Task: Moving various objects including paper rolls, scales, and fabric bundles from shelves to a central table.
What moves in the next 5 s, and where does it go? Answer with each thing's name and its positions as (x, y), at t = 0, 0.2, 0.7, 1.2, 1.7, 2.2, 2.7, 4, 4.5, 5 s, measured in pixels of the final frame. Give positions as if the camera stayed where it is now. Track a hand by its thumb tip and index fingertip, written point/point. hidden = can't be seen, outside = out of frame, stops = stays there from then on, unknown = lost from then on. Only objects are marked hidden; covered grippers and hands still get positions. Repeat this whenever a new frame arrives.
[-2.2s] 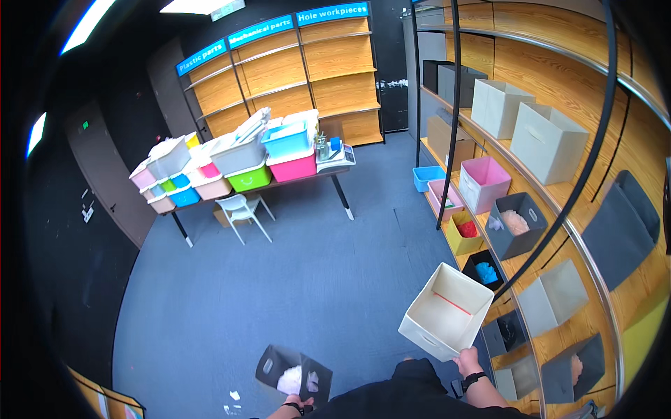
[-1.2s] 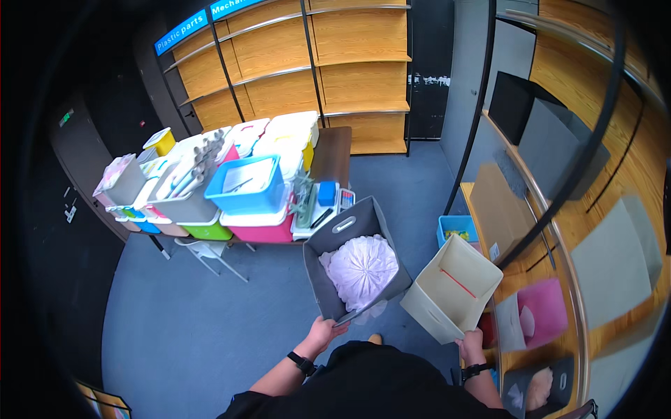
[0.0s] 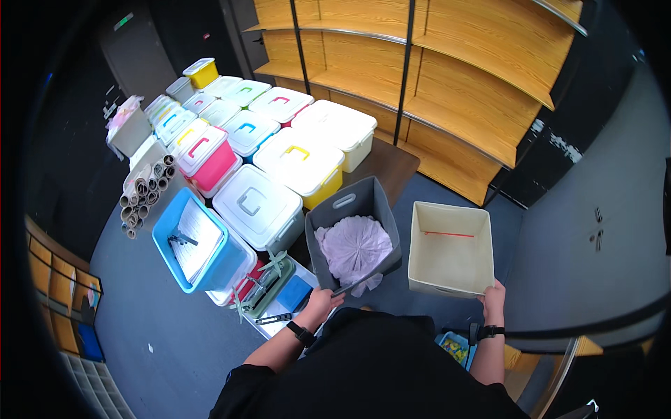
dark gray fabric bin with lavender bundle: (353, 238) (342, 239) (333, 241) (325, 239) (328, 240) (328, 240) hidden hidden hidden hidden
cream fabric bin with red stick: (451, 249) (432, 215) (384, 189) (365, 185) (371, 182) (371, 182) hidden hidden hidden hidden
left hand: (331, 291)/(330, 285) (333, 293)/(329, 289) (348, 298)/(347, 293) (325, 289)/(326, 284) (343, 336)/(343, 331) (404, 409)/(405, 405) outside outside outside outside
right hand: (486, 289)/(483, 276) (477, 243)/(470, 231) (429, 184)/(418, 179) (405, 177)/(393, 174) (421, 185)/(420, 189) (377, 285)/(383, 284) (326, 339)/(330, 337) (207, 410)/(211, 408) outside outside

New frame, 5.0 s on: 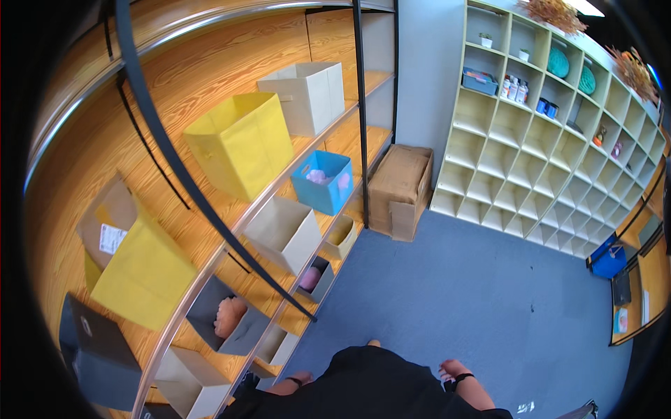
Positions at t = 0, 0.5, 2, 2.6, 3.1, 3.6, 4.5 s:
gray fabric bin with pink bundle: (313, 279) (313, 279) (313, 279) (316, 287) (346, 298) (411, 336) outside
yellow fabric bin with ribbon: (338, 237) (338, 237) (338, 237) (342, 238) (364, 237) (364, 251) (278, 406)
left hand: (311, 380)/(311, 380) (331, 290)/(333, 296) (320, 305)/(314, 314) (311, 315)/(312, 316) (372, 331)/(371, 334) (451, 349)/(447, 350) (434, 399)/(438, 395)
right hand: (442, 364)/(440, 367) (467, 322)/(467, 325) (362, 223)/(366, 223) (355, 235)/(357, 233) (399, 234)/(398, 234) (390, 230)/(386, 237) (283, 360)/(281, 368)

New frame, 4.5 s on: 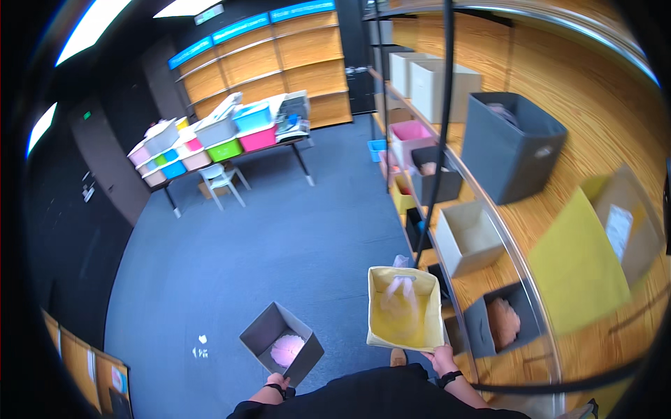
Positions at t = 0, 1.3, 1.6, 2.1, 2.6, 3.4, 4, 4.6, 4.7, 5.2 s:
gray fabric bin with pink bundle: (281, 344) (295, 184) (307, 149) (318, 112) (315, 85) (284, 83) (278, 91) (271, 89) (268, 90) (262, 104)
yellow fabric bin with ribbon: (405, 308) (359, 157) (355, 138) (354, 113) (350, 99) (318, 82) (300, 93) (299, 95) (300, 95) (299, 88)
left hand: (286, 374)/(284, 378) (292, 215)/(292, 212) (301, 172)/(301, 171) (304, 128)/(305, 127) (303, 99)/(304, 99) (291, 88)/(291, 89) (296, 89)/(293, 91) (289, 89)/(285, 91) (284, 92)/(280, 93) (267, 107)/(267, 109)
right hand: (435, 344)/(430, 336) (383, 182)/(382, 181) (381, 157)/(377, 157) (374, 133)/(373, 132) (368, 115)/(367, 116) (337, 88)/(335, 89) (310, 92)/(308, 95) (309, 90)/(308, 95) (313, 90)/(313, 96) (320, 90)/(320, 91)

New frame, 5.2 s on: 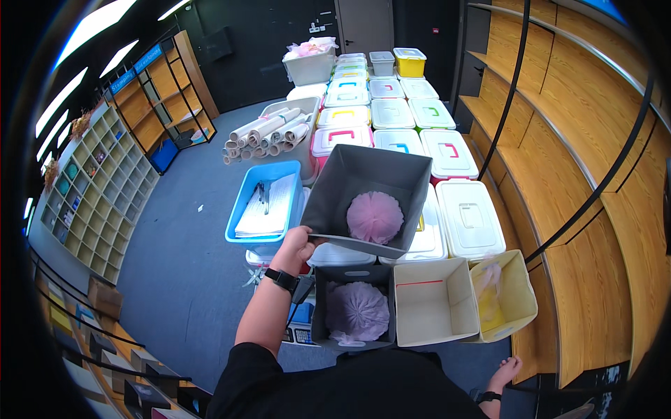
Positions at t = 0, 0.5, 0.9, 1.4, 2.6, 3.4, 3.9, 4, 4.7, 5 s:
gray fabric bin with pink bundle: (367, 201) (346, 187) (336, 178) stops
left hand: (311, 230)/(316, 230) (313, 209)/(318, 211) (303, 195)/(309, 196) (279, 275)/(283, 271) (222, 387)/(226, 386) (216, 407)/(219, 406) (182, 378)/(184, 378) (172, 372)/(173, 372) (138, 338)/(141, 338) (150, 332)/(153, 332)
right hand: (512, 356)/(512, 354) (410, 240)/(415, 224) (372, 205)/(379, 191) (410, 252)/(409, 241) (254, 325)/(252, 325) (175, 281)/(174, 283) (141, 282)/(141, 283) (141, 278)/(142, 279) (126, 282)/(128, 282) (122, 293)/(124, 292)

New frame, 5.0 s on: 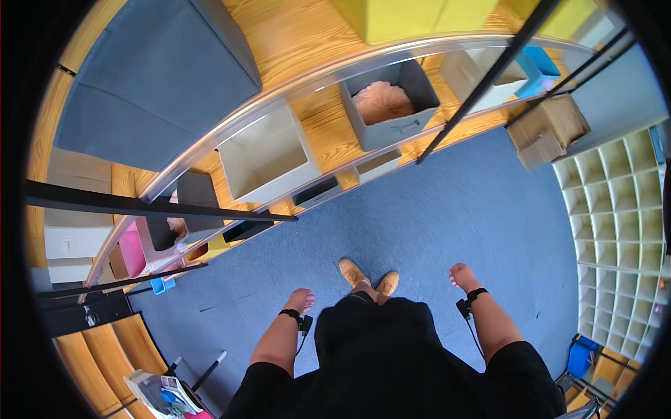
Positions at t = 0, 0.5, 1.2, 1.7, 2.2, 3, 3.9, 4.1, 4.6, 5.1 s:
gray fabric bin with black and blue bundle: (317, 193) (317, 193) (311, 185) (316, 199) (346, 304) (247, 361) (150, 384) (136, 385) (123, 392) (136, 414)
empty cream fabric bin: (379, 166) (379, 166) (375, 153) (372, 161) (356, 240) (198, 301) (120, 336) (110, 333) (100, 355) (114, 389)
left hand: (308, 290)/(311, 291) (306, 242)/(307, 243) (292, 208)/(293, 208) (308, 235)/(311, 235) (347, 344)/(350, 341) (285, 387)/(283, 382) (177, 398)/(176, 396) (159, 400)/(159, 398) (140, 402)/(140, 401) outside
right hand: (453, 269)/(450, 272) (420, 196)/(422, 198) (405, 150)/(404, 150) (409, 167)/(407, 167) (406, 239)/(407, 240) (233, 274)/(229, 276) (126, 311)/(126, 312) (117, 311)/(118, 311) (104, 337)/(104, 338) (109, 368)/(110, 370)

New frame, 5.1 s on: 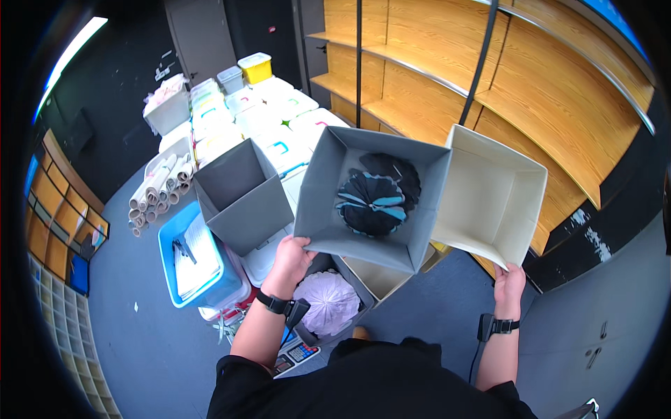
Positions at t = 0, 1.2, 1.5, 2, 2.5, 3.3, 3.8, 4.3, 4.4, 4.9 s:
gray fabric bin with black and blue bundle: (372, 198) (324, 176) (325, 181) (324, 181) (331, 186) stops
empty cream fabric bin: (490, 197) (387, 147) (388, 149) (380, 149) (395, 151) stops
left hand: (308, 238)/(315, 229) (296, 219)/(302, 221) (294, 225)/(301, 227) (296, 226)/(298, 232) (341, 378)/(345, 375) outside outside outside outside (222, 397)/(220, 395)
right hand: (509, 263)/(510, 252) (431, 144)/(425, 150) (429, 144)/(423, 152) (422, 137)/(417, 147) (390, 238)/(390, 238) (247, 400)/(246, 403) outside outside outside outside

